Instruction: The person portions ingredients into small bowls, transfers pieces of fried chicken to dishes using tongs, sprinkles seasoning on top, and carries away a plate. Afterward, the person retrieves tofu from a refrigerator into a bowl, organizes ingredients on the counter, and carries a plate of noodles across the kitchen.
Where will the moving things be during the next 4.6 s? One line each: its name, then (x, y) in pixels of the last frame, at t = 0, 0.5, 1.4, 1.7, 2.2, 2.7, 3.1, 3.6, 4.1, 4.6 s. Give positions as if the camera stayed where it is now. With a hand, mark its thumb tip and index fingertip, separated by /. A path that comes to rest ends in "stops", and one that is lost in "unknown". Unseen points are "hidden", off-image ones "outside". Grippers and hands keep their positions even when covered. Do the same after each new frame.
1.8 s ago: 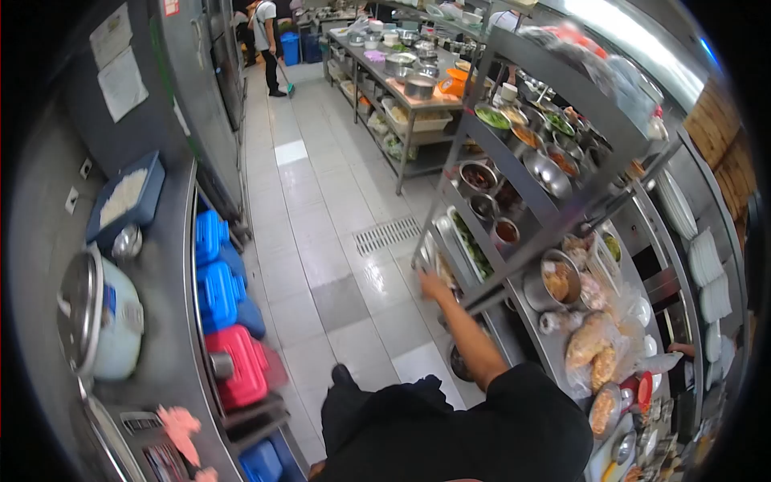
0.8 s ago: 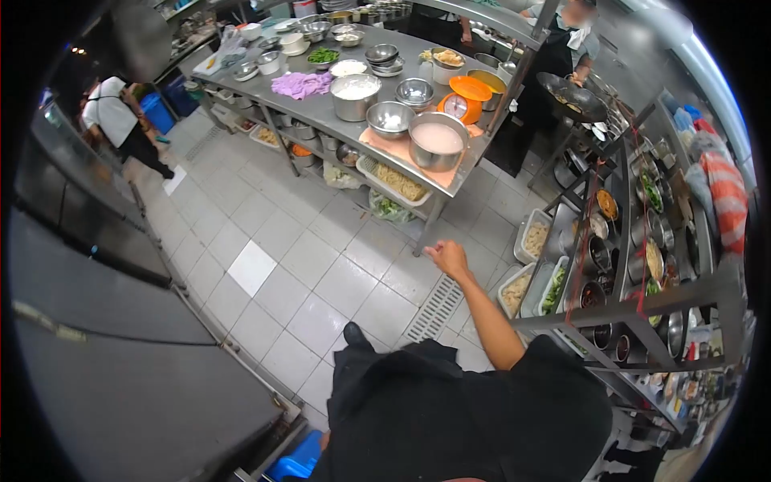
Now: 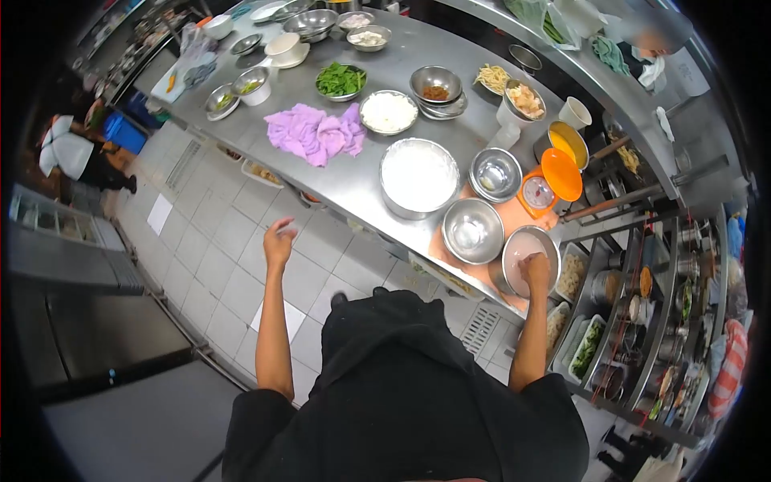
small steel bowl for sliced meat: hidden hidden hidden (209, 137) (229, 147) (193, 158) (202, 151) (191, 148) (193, 160) (160, 162)
left hand: (294, 230)/(291, 216) (355, 120)/(351, 118) (246, 153)/(250, 154) (196, 220)/(198, 221) (197, 169)/(203, 169) (199, 159)/(206, 156) (205, 150)/(211, 150) (191, 154)/(200, 152) (193, 161)/(204, 158) (157, 169)/(167, 165)
right hand: (523, 259)/(525, 258) (526, 249)/(530, 249) (288, 123)/(293, 118) (221, 156)/(225, 152) (244, 145)/(251, 148) (211, 131)/(223, 125) (213, 124)/(222, 125) (185, 155)/(189, 153) (186, 155)/(189, 153) (241, 54)/(243, 51)

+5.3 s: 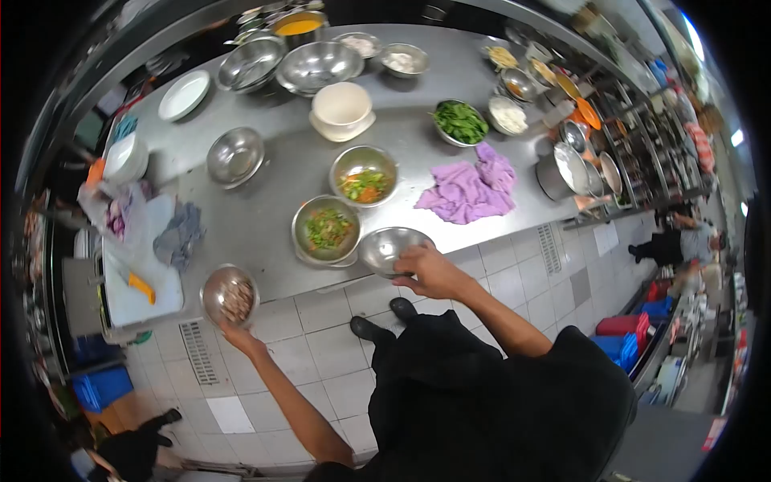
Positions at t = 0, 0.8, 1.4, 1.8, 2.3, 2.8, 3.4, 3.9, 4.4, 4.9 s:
small steel bowl for sliced meat: (229, 296) (227, 219) stops
small steel bowl for scallions and ginger: (395, 252) (420, 218) (379, 285) (259, 359) (220, 332) (195, 335) (182, 330) (187, 332) (191, 336) (258, 321)
purple cloth: (464, 190) (447, 198) (483, 174) (492, 168) stops
left hand: (222, 315)/(223, 310) (402, 224)/(393, 220) (347, 318)/(333, 310) (259, 376)/(253, 379) (217, 352)/(215, 352) (192, 355)/(189, 355) (178, 349)/(177, 351) (182, 355)/(180, 355) (185, 358)/(183, 358) (196, 314)/(199, 311)
right hand: (395, 279)/(402, 271) (454, 200)/(456, 190) (465, 187)/(465, 176) (227, 326)/(220, 316) (205, 293)/(211, 281) (158, 316)/(157, 302) (173, 290)/(169, 284) (158, 313)/(159, 303) (177, 341)/(179, 339) (262, 326)/(264, 325)

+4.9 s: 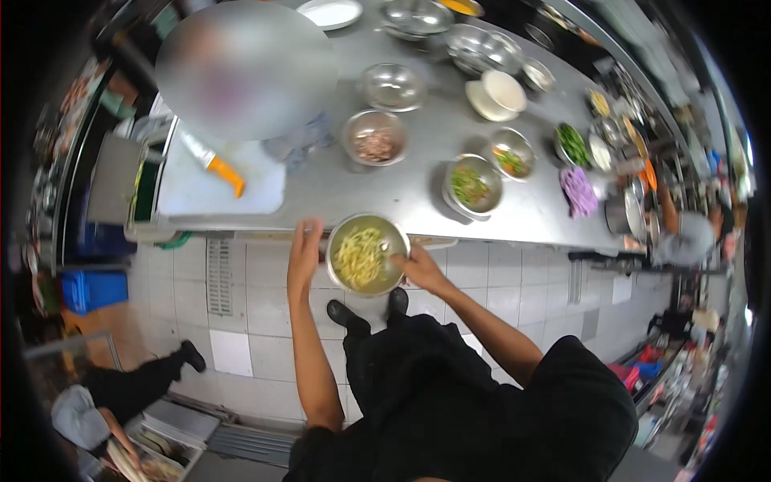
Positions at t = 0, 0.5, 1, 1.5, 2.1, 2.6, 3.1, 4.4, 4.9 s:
small steel bowl for sliced meat: (375, 139) (451, 178) (589, 208) (602, 146) (609, 150) stops
small steel bowl for scallions and ginger: (367, 253) (469, 238) (566, 213) (599, 157) stops
white paper bowl of food: hidden hidden (674, 141) hidden hidden hidden hidden (675, 383) (670, 377)
left hand: (318, 221)/(313, 220) (434, 173)/(421, 153) (588, 187)/(580, 179) (598, 134)/(589, 131) (604, 134)/(588, 132) (601, 155)/(590, 153) (631, 163)/(622, 155) (664, 366)/(662, 366) (666, 365)/(665, 365)
right hand: (392, 255)/(388, 256) (518, 241)/(505, 240) (603, 216)/(592, 215) (638, 158)/(632, 170) (631, 110)/(626, 121) (629, 110)/(623, 118) (651, 133)/(650, 132) (655, 392)/(653, 392) (650, 384)/(648, 383)

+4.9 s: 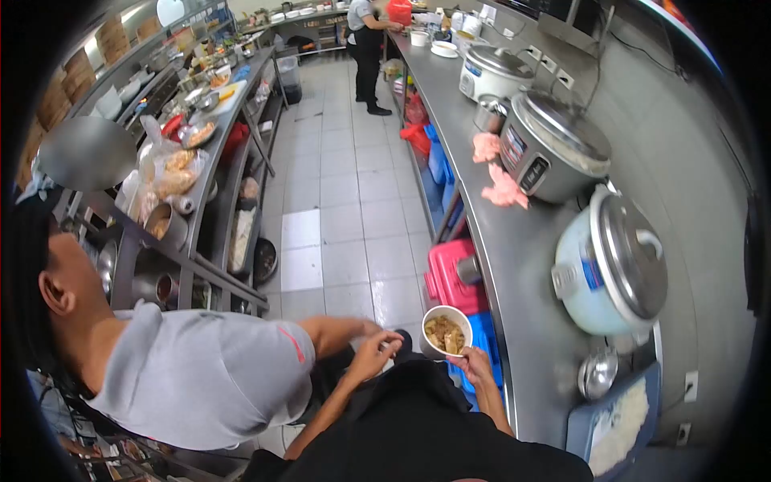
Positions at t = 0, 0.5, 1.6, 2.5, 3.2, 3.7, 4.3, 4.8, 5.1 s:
white paper bowl of food: (446, 331) (446, 86) hidden hidden hidden hidden hidden hidden hidden
left hand: (399, 343)/(400, 339) (383, 220)/(382, 220) (349, 279)/(349, 284) (394, 462)/(396, 458) outside unknown
right hand: (463, 346)/(458, 341) (453, 118)/(451, 117) (382, 225)/(387, 226) (237, 413)/(237, 407) outside unknown

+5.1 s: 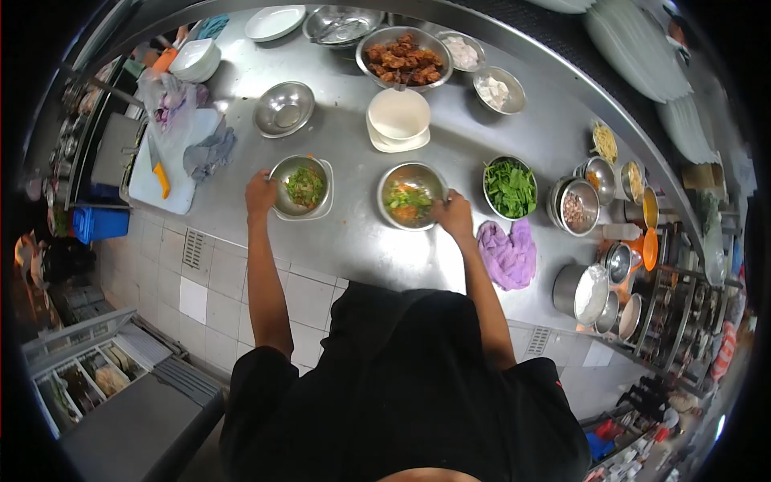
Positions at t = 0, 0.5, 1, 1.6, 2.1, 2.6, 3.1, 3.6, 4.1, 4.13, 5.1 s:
steel bowl of chopped greens on a white dish: (300, 187) (317, 179) stops
steel bowl of chopped greens and carrots: (412, 195) (428, 197) stops
left hand: (275, 176)/(270, 169) (280, 167)/(275, 162) (290, 219)/(282, 215) (359, 262)/(345, 238) (368, 274)/(346, 229) (366, 272)/(342, 217) (370, 274)/(342, 219) (371, 275)/(340, 221) (363, 269)/(338, 218) (359, 266)/(337, 217) (331, 172)/(325, 174)
right hand: (437, 199)/(443, 199) (515, 250)/(523, 244) (513, 268)/(517, 267) (514, 269)/(515, 270) (518, 277)/(522, 274) (519, 276)/(523, 274) (520, 277)/(523, 274) (520, 278)/(524, 275) (518, 274)/(525, 272) (518, 274)/(524, 272) (691, 273)/(692, 271)

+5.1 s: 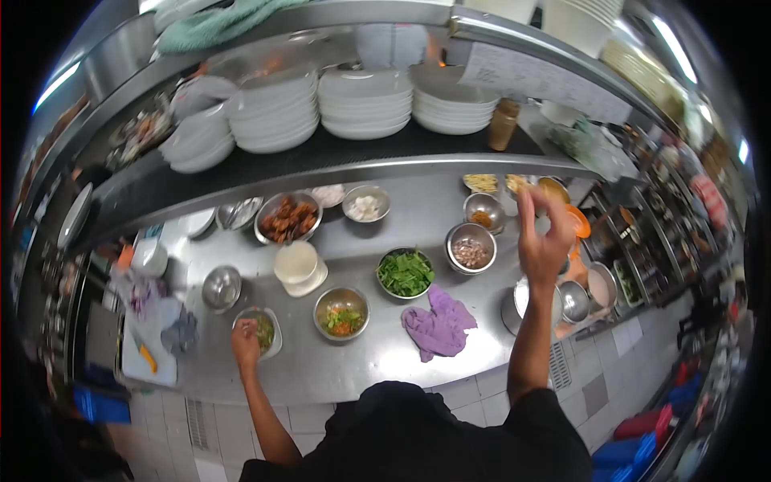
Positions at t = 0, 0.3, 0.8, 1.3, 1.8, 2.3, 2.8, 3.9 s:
steel bowl of chopped greens and carrots: (341, 313) (341, 313) (342, 314) (319, 330) stops
white square plate: (455, 84) (444, 87) (435, 123) (358, 316) (354, 297) (347, 296) stops
large steel bowl of fried chicken: (288, 218) (288, 218) (288, 218) (288, 218) (288, 219) (278, 220) (229, 315) (246, 325)
metal tongs: hidden hidden (288, 236) (288, 236) (288, 236) (288, 236) (256, 345) (332, 321)
left hand: (255, 320)/(254, 324) (256, 287)/(255, 287) (324, 325)/(316, 322) (295, 333)/(291, 331) (256, 233)/(256, 240) (250, 233)/(244, 233) (216, 344)/(206, 336) (234, 352)/(229, 355)
right hand: (515, 199)/(517, 196) (435, 100)/(442, 90) (437, 95)/(450, 82) (362, 329)/(368, 323) (359, 321)/(357, 313) (323, 287)/(333, 280) (238, 349)/(250, 318) (317, 326)/(324, 314)

